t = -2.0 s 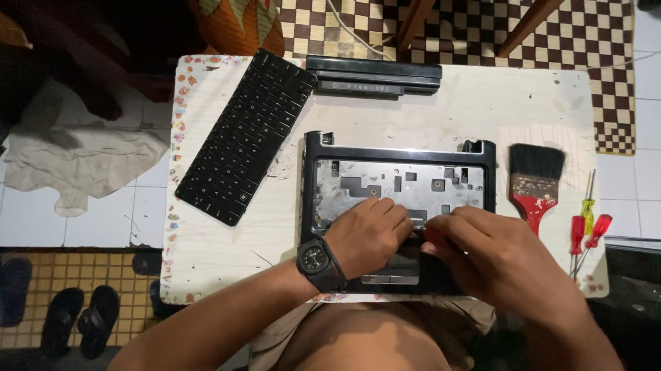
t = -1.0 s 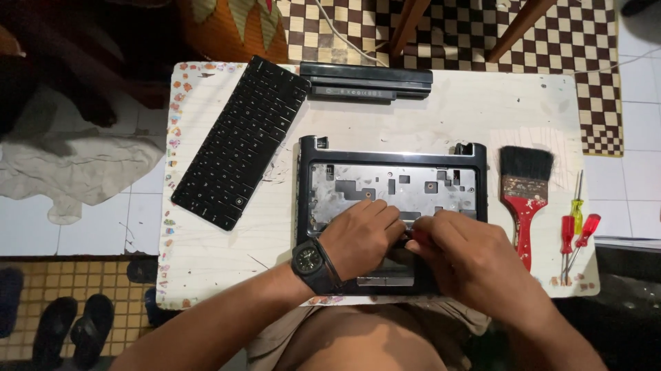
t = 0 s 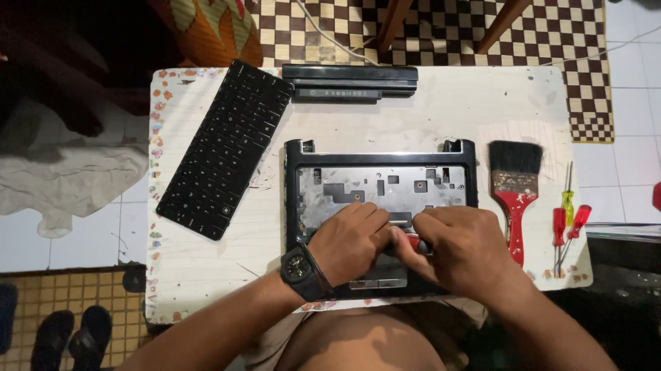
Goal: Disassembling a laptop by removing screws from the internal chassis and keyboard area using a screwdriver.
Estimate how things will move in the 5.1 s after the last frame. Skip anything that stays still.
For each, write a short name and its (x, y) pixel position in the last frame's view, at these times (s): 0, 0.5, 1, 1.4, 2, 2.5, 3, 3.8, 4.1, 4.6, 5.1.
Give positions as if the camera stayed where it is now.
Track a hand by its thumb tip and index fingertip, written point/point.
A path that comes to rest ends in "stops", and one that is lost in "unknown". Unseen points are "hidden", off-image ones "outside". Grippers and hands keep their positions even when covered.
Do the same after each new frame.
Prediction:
red-handled screwdriver with black cap: (415, 243) (414, 241) (412, 238) (411, 236) (411, 237) (407, 245) (412, 242) (408, 241) (409, 239) (496, 229) (626, 241)
left hand: (391, 233)/(386, 231) (387, 230)/(384, 234) (390, 232)/(378, 238) (389, 233)/(388, 230) (390, 233)/(380, 236) (391, 233)/(381, 241) (383, 232)/(386, 233) (381, 231)/(380, 241) (385, 231)/(377, 242) (394, 230)/(384, 233) (399, 301)/(387, 247)
right hand: (397, 236)/(423, 251) (399, 234)/(418, 243) (387, 238)/(416, 239) (399, 233)/(425, 244) (389, 234)/(429, 243) (391, 245)/(424, 250) (397, 229)/(424, 249) (401, 245)/(426, 251) (397, 248)/(428, 246) (512, 238)/(513, 226) (642, 265)/(623, 232)

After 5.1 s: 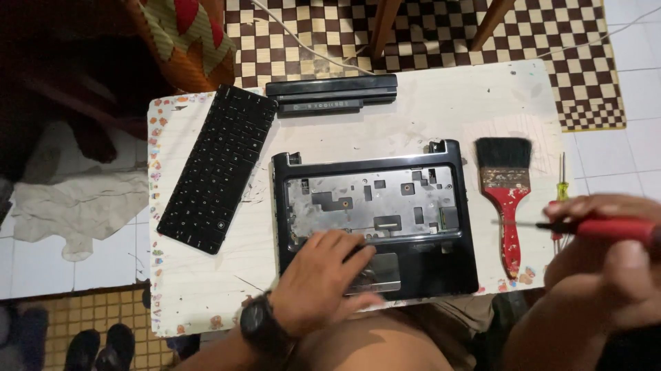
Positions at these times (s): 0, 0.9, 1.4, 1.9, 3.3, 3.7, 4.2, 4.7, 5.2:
red-handled screwdriver with black cap: (601, 228) (500, 240) (489, 238) (481, 235) (482, 237) (481, 240) (482, 241) (482, 242) (473, 282)
black laptop keyboard: (218, 169) (218, 169) (218, 169) (218, 169) (218, 169) (218, 169) (219, 169) (238, 187) (396, 222)
left hand: (386, 302)/(373, 248) (378, 306)/(362, 250) (376, 319)/(366, 251) (385, 303)/(395, 268) (381, 302)/(392, 270) (274, 190)/(211, 141) (248, 197)/(188, 157) (256, 228)/(208, 163) (380, 291)/(353, 190)
right hand: (615, 251)/(599, 219) (495, 241)/(489, 221) (486, 238)/(481, 222) (458, 229)/(477, 224) (457, 230)/(481, 233) (457, 234)/(475, 229) (458, 234)/(476, 229) (457, 235)/(475, 227) (440, 271)/(430, 259)

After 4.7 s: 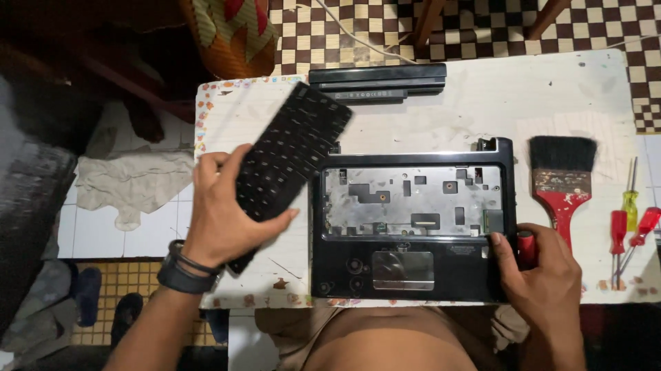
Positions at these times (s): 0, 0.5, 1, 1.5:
red-handled screwdriver with black cap: (527, 248) (516, 289) (506, 287) (509, 285)
black laptop keyboard: (277, 173) (438, 219) (453, 231) (455, 229)
left hand: (292, 214)/(250, 148) (415, 288)/(393, 182) (426, 303)/(409, 196) (426, 301)/(413, 195)
right hand: (499, 239)/(520, 232) (480, 275)/(469, 261) (470, 272)/(463, 287) (473, 269)/(465, 287)

